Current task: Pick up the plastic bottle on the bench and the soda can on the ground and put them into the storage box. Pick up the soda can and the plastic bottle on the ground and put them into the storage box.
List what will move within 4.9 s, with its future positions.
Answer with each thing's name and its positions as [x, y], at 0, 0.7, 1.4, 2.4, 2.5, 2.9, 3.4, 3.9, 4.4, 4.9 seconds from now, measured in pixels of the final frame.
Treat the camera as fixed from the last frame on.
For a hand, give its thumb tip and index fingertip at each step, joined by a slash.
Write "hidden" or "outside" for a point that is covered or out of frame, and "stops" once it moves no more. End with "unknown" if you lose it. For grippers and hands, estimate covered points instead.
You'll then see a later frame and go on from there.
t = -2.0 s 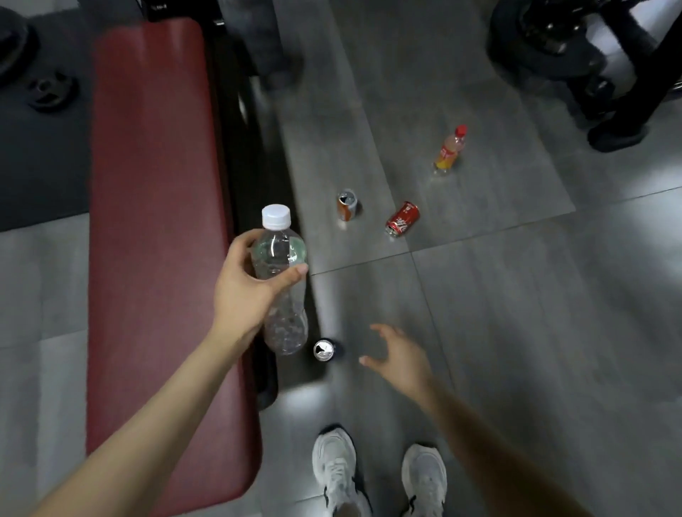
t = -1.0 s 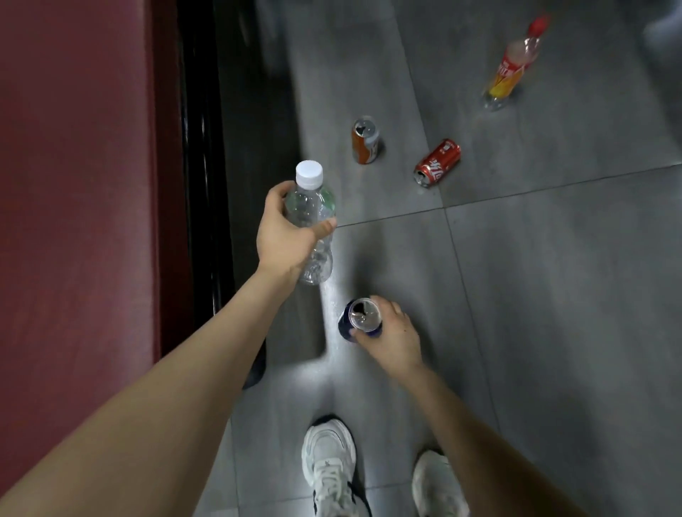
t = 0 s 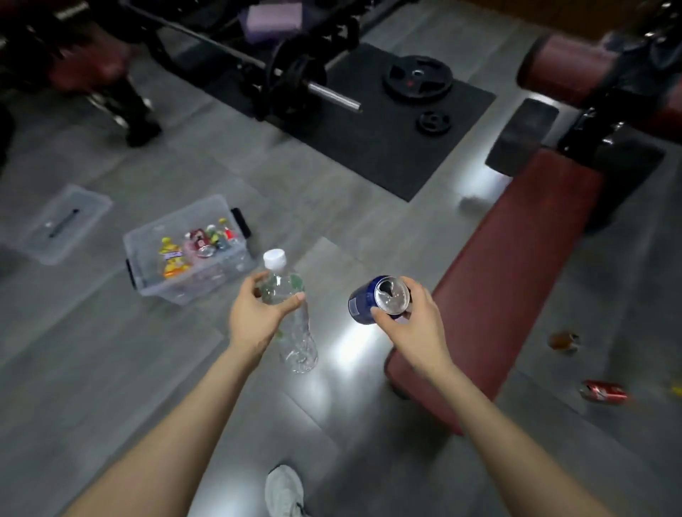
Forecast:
clear plastic bottle with white cap: [289, 312] [151, 231] [218, 227] [224, 229] stops
blue soda can: [378, 300] [200, 211] [220, 201] [194, 222] stops
left hand: [306, 293]/[274, 272] [144, 201]/[130, 210] [213, 209]/[202, 216] [186, 240]/[193, 235] [181, 240]/[187, 235] [162, 212]/[170, 210] [197, 178]/[210, 177] [411, 297]/[420, 296] outside outside
right hand: [372, 309]/[387, 283] [194, 217]/[204, 201] [217, 204]/[222, 193] [192, 213]/[200, 218] [192, 214]/[202, 219] [199, 199]/[206, 201] [234, 199]/[231, 204] [456, 438]/[442, 458] outside outside

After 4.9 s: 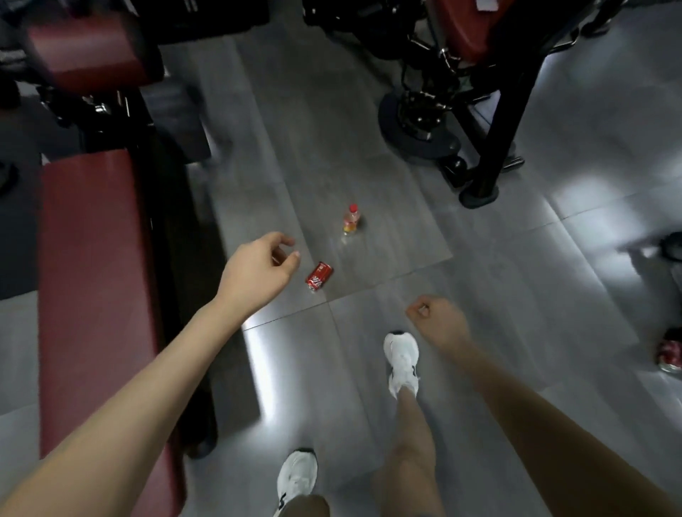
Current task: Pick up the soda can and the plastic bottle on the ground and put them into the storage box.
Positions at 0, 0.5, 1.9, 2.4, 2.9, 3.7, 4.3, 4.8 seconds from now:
red cola can: [319, 276] [319, 276] [301, 265] [163, 410] outside hidden outside outside
plastic bottle with red cap and orange label: [351, 221] [351, 221] [323, 214] [215, 276] outside outside outside outside
left hand: [299, 249]/[296, 240] [320, 216]/[313, 212] [312, 259]/[285, 260] [181, 372]/[120, 414] outside unknown
right hand: [407, 308]/[411, 318] [378, 219]/[383, 220] [325, 236]/[326, 213] [238, 307]/[224, 265] outside outside outside outside

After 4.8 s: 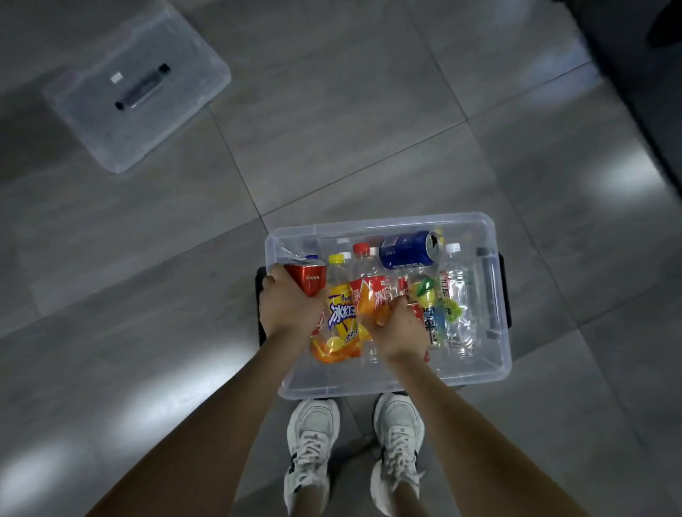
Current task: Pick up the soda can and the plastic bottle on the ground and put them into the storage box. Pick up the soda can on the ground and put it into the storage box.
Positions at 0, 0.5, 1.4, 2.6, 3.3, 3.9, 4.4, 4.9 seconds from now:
red cola can: [305, 286] [304, 262] [300, 280] stops
left hand: [329, 285]/[283, 269] [320, 264]/[284, 243] unknown
right hand: [359, 313]/[389, 307] [356, 305]/[370, 296] unknown

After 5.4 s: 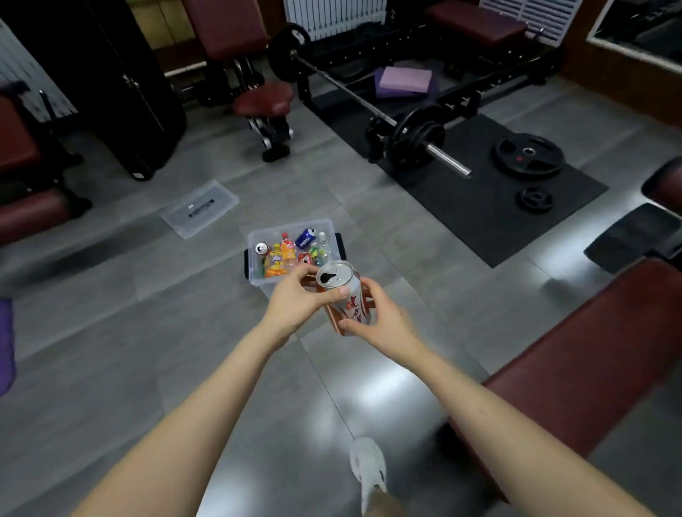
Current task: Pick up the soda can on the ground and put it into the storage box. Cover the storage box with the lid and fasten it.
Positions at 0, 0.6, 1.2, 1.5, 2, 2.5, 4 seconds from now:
orange and silver soda can: [344, 296] [279, 218] [296, 232] [305, 242] stops
clear plastic lid with black handle: [200, 208] [200, 208] [200, 208] [200, 208] [200, 208] [200, 208] [240, 169]
left hand: [350, 290]/[334, 275] [234, 207]/[230, 204] [257, 218]/[260, 212] [274, 225]/[281, 222] [264, 226]/[270, 220] [213, 227]/[212, 223] [215, 173]/[211, 175]
right hand: [337, 323]/[353, 282] [268, 222]/[286, 212] [285, 229]/[299, 239] [300, 236]/[316, 243] [277, 223]/[290, 227] [221, 223]/[229, 221] [255, 192]/[273, 190]

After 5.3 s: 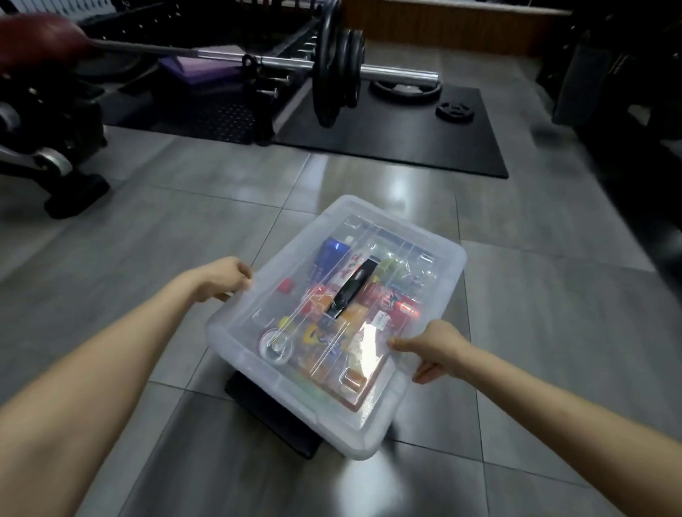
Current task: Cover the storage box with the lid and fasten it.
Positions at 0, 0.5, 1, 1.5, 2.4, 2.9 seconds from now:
clear plastic lid with black handle: [343, 309] [338, 315] [235, 311] [230, 307] [229, 298] [230, 295]
clear storage box with black latches: [339, 341] [339, 341] [243, 320] [229, 309] [222, 306] [222, 306]
left hand: [252, 287]/[257, 289] [275, 259]/[275, 277] [205, 234]/[193, 231] [197, 242]/[194, 225] [105, 310]/[100, 322] [94, 313]/[89, 327]
right hand: [383, 344]/[413, 351] [424, 241]/[442, 230] [343, 274]/[363, 283] [303, 242]/[304, 225] [311, 263]/[330, 263] [317, 255]/[333, 257]

